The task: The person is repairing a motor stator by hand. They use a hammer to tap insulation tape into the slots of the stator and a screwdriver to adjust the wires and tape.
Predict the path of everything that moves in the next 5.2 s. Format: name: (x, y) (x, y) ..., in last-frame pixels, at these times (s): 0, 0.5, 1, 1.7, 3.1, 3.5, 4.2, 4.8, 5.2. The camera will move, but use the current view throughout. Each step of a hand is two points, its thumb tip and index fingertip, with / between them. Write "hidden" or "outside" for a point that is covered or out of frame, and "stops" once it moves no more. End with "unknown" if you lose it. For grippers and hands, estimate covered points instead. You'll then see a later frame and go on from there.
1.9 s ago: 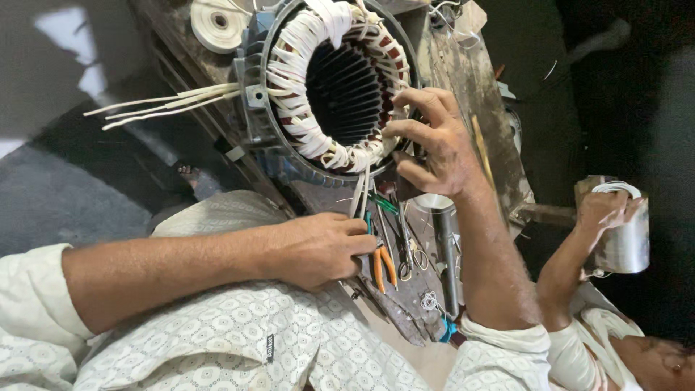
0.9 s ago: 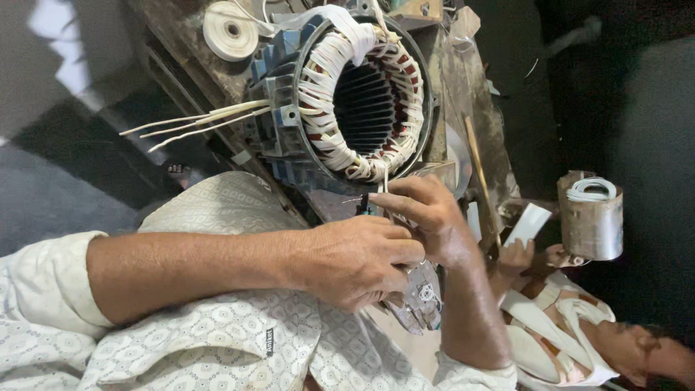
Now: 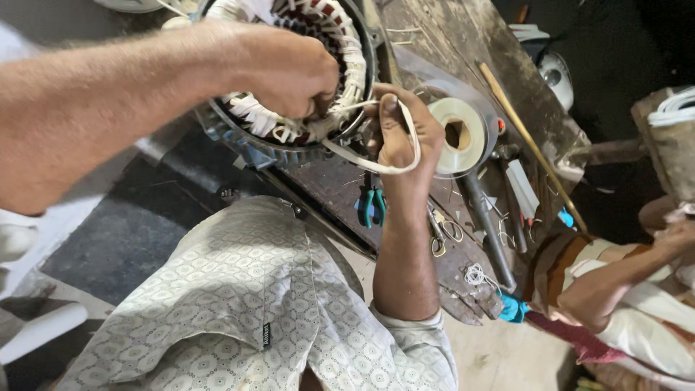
white binding tape strip: (391, 169) (391, 183) (371, 197) (346, 171) (290, 120) (255, 128) (273, 149) (267, 143) (263, 142)
small metal hammer with red tip: (420, 199) (420, 199) (420, 199) (420, 199) (420, 199) (420, 199) (454, 190) (381, 202) (364, 224)
left hand: (291, 102)/(288, 102) (304, 136)/(311, 120) (327, 121)/(326, 113) (329, 128)/(328, 120) (285, 86)/(268, 70) (233, 124)/(230, 118) (242, 140)/(251, 124) (257, 149)/(249, 132) (255, 148)/(243, 128)
right hand: (387, 98)/(375, 90) (387, 99)/(378, 90) (379, 115)/(375, 109) (362, 129)/(355, 118) (359, 170)/(370, 140) (402, 204)/(415, 195) (444, 206)/(443, 215) (379, 220)/(386, 212) (353, 231)/(361, 236)

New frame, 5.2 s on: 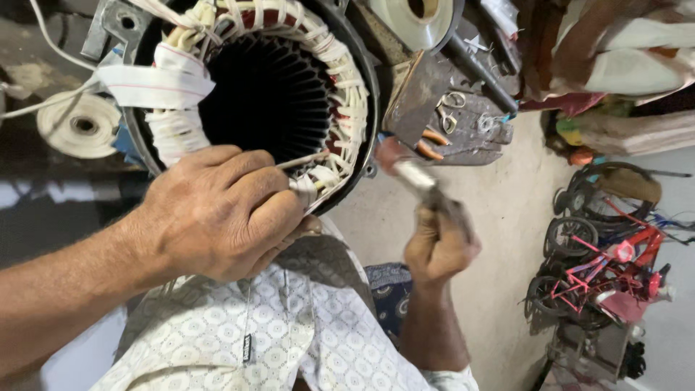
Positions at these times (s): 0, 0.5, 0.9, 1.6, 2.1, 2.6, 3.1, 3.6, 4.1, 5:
white binding tape strip: (311, 204) (305, 160) (340, 160) (382, 159) (382, 166) (361, 159) (359, 175) (405, 194) (376, 156) (402, 170)
small metal hammer with red tip: (426, 190) (399, 162) (414, 155) (329, 109) (346, 86) (496, 100) (418, 94) hidden hidden hidden
left hand: (309, 216)/(280, 206) (316, 180)/(283, 176) (395, 166)/(366, 170) (413, 236)/(396, 230) (405, 244)/(396, 233) (389, 227)/(384, 213) (431, 243)/(426, 241) (390, 161)/(373, 143) (280, 134)/(276, 137) (331, 160)/(317, 117)
right hand: (420, 202)/(422, 195) (425, 192)/(428, 172) (433, 166)/(437, 152) (400, 114)/(389, 82) (397, 124)/(386, 88) (483, 127)/(477, 119) (412, 98)/(416, 91) (380, 106)/(382, 100) (374, 52)/(371, 37) (402, 95)/(395, 78)

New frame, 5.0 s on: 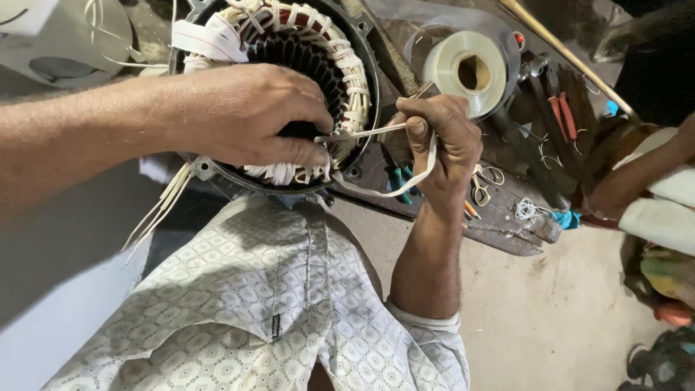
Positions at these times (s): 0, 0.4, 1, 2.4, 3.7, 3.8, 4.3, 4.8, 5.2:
white binding tape strip: (391, 193) (397, 214) (384, 170) (299, 125) (262, 141) (253, 130) (244, 179) (251, 197) (247, 190)
small metal hammer with red tip: hidden (431, 177) (431, 177) (431, 177) (431, 177) (431, 177) (426, 156) (357, 195) (369, 220)
left hand: (326, 161)/(330, 126) (324, 143)/(346, 144) (315, 160)/(311, 154) (269, 108)/(292, 117) (231, 112)/(224, 121) (222, 123)/(220, 141) (242, 141)/(249, 128) (249, 171)/(236, 150) (244, 176)/(224, 158)
right hand: (403, 120)/(402, 107) (390, 176)/(408, 136) (472, 164)/(461, 149) (350, 130)/(345, 105) (416, 171)/(419, 166) (432, 166)/(436, 158) (437, 167)/(442, 164) (376, 248)/(378, 236) (386, 267)/(388, 254)

